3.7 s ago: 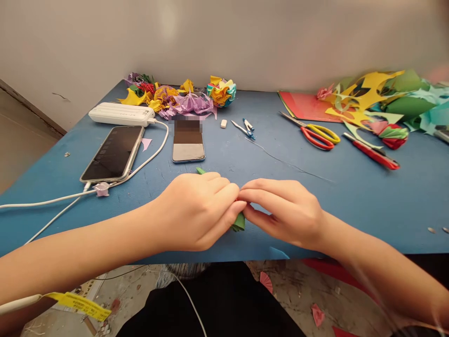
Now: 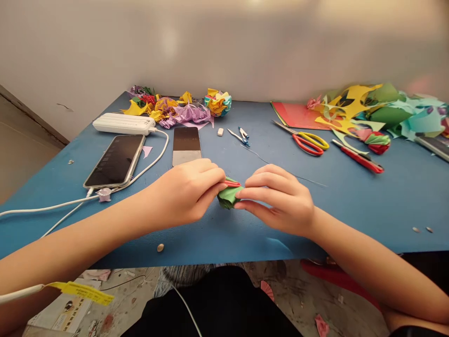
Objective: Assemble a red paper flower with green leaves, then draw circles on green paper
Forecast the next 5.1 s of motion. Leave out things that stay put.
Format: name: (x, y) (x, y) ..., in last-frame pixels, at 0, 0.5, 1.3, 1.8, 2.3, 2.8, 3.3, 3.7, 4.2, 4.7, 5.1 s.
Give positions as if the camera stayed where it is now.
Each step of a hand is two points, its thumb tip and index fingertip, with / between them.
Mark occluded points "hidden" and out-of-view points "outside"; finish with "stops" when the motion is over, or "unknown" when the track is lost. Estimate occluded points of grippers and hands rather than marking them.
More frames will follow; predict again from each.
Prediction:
red paper flower with green leaves: (230, 189) (230, 184) (234, 193) (228, 198) (236, 199) (235, 201) (234, 202) (236, 203) (234, 210) stops
left hand: (224, 186)/(223, 192) (223, 201)/(220, 198) (229, 208)/(224, 209) (228, 200)/(233, 202) (229, 202)/(229, 206) (229, 200)/(232, 201) (227, 200)/(223, 206) (228, 200)/(219, 209) (228, 202)/(221, 208) (230, 201)/(218, 211) (230, 197)/(216, 208)
right hand: (239, 204)/(238, 195) (241, 194)/(232, 185) (241, 199)/(232, 194) (241, 204)/(234, 197) (240, 203)/(241, 202) (240, 200)/(237, 197) (241, 201)/(232, 197) (243, 197)/(235, 198) (241, 200)/(235, 202) (240, 200)/(234, 200) (242, 199)/(235, 197)

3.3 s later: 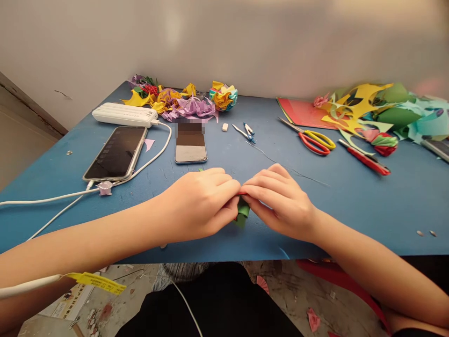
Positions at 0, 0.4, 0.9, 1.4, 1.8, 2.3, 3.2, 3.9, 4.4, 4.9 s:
red paper flower with green leaves: (241, 200) (244, 201) (242, 209) (241, 210) (242, 208) (238, 215) (240, 215) (242, 178) (232, 165) (234, 168)
left hand: (235, 198)/(229, 203) (236, 198)/(225, 207) (236, 200)/(228, 205) (238, 199)/(225, 209) (238, 195)/(222, 206) (237, 205)/(225, 210) (227, 203)/(226, 211) (244, 156)/(243, 157) (231, 152)/(231, 153) (235, 162)/(226, 150)
right hand: (248, 199)/(239, 195) (251, 195)/(244, 196) (249, 198)/(243, 200) (248, 198)/(243, 198) (250, 197)/(243, 195) (247, 201)/(245, 202) (242, 201)/(243, 202) (256, 182)/(253, 176) (254, 173)/(244, 156) (250, 177)/(238, 166)

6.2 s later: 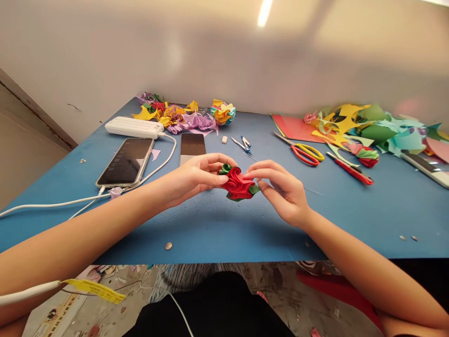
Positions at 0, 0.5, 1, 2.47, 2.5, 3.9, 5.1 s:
red paper flower with green leaves: (237, 184) (236, 188) (233, 193) (236, 201) stops
folded green paper leaf: (226, 169) (227, 170) (224, 181) (250, 181) (250, 180) (245, 182) (243, 195)
left hand: (232, 181)/(238, 168) (231, 182)/(242, 169) (231, 173)/(238, 174) (243, 184)/(249, 175) (243, 183)/(248, 172) (243, 191)/(249, 185) (239, 184)/(235, 201)
right hand: (261, 185)/(244, 180) (259, 186)/(245, 183) (245, 195)/(240, 184) (250, 193)/(252, 186) (251, 192)/(253, 185) (252, 200)/(248, 188) (273, 209)/(253, 206)

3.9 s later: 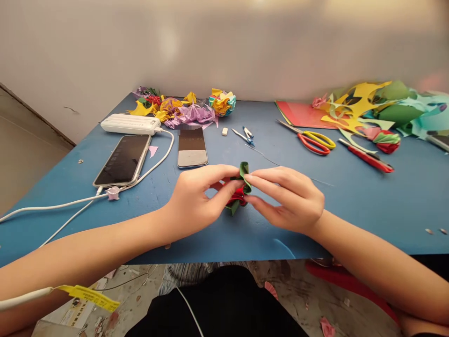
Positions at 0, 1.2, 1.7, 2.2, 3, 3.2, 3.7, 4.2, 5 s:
red paper flower with green leaves: (235, 197) (235, 197) (235, 197) (235, 197) (235, 197) (235, 197) (243, 198) (229, 210) (233, 210)
folded green paper leaf: (244, 177) (241, 192) (246, 201) (251, 194) (251, 192) (248, 198) (258, 164) (250, 187) (252, 223)
left hand: (241, 187)/(248, 180) (236, 180)/(233, 198) (242, 193)/(241, 206) (238, 178)/(241, 183) (242, 193)/(247, 197) (246, 190)/(245, 200) (239, 187)/(244, 173) (240, 198)/(238, 206) (250, 201)/(266, 207)
right hand: (253, 196)/(246, 184) (276, 206)/(253, 204) (250, 200)/(247, 202) (256, 188)/(243, 189) (259, 183)/(242, 178) (259, 195)/(253, 179) (269, 171)/(268, 164) (256, 187)/(248, 184) (253, 215)/(250, 201)

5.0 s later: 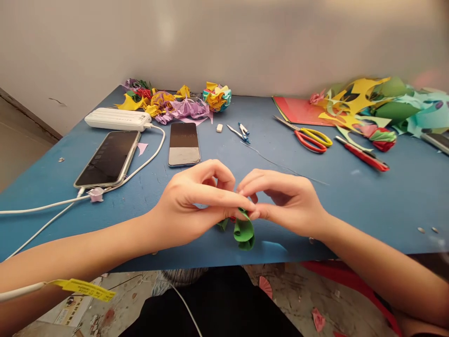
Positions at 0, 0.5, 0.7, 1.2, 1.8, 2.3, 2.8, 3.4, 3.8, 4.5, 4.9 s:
red paper flower with green leaves: (222, 215) (229, 209) (227, 212) (225, 216) (221, 208) (222, 206) (237, 199) (217, 190) (221, 193) (223, 199) (225, 204)
folded green paper leaf: (243, 229) (250, 195) (259, 169) (246, 210) (243, 222) (238, 220) (271, 195) (243, 205) (240, 209) (242, 209) (253, 187)
left hand: (242, 205)/(258, 212) (235, 196)/(241, 196) (231, 200)/(235, 202) (227, 199)/(218, 209) (229, 209)/(222, 211) (216, 203)/(222, 207) (229, 208)/(236, 211) (218, 185)/(222, 192) (222, 188)/(227, 196) (224, 191)/(224, 202) (226, 189)/(225, 202)
right hand: (245, 221)/(242, 205) (254, 187)/(254, 190) (261, 163)/(257, 160) (235, 196)/(235, 200) (233, 208)/(235, 210) (240, 208)/(231, 211) (248, 172)/(253, 176) (235, 189)/(231, 193) (229, 195)/(234, 190) (235, 191)/(225, 192) (244, 176)/(238, 170)

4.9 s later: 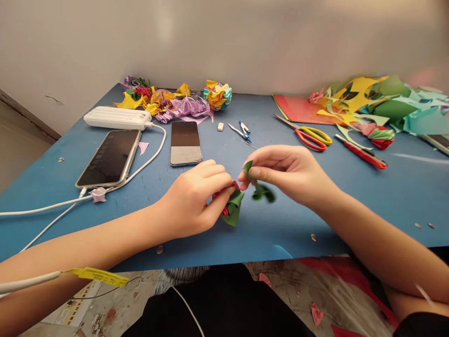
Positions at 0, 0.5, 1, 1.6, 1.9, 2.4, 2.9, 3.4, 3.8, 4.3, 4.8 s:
red paper flower with green leaves: (230, 203) (226, 195) (229, 190) (231, 194) (230, 193) (229, 190) (230, 194) (234, 198) (232, 200) (233, 198) (235, 195)
folded green paper leaf: (259, 185) (238, 203) (237, 199) (238, 207) (239, 206) (237, 205) (238, 211) (239, 212) (236, 218) (235, 214) (236, 211)
left hand: (231, 188)/(230, 200) (230, 184)/(233, 194) (232, 183)/(232, 192) (231, 190)/(236, 195) (231, 190)/(234, 195) (231, 189)/(234, 196) (232, 189)/(231, 201) (230, 194)/(228, 204) (230, 198)/(233, 211) (228, 197)/(234, 208) (228, 194)/(236, 202)
right hand: (250, 174)/(244, 169) (241, 189)/(242, 194) (240, 185)/(240, 187) (248, 196)/(243, 193) (248, 194)/(241, 195) (248, 188)/(241, 194) (247, 194)/(242, 199) (249, 197)/(239, 200) (249, 201)/(240, 205) (249, 198)/(241, 206) (248, 193)/(242, 190)

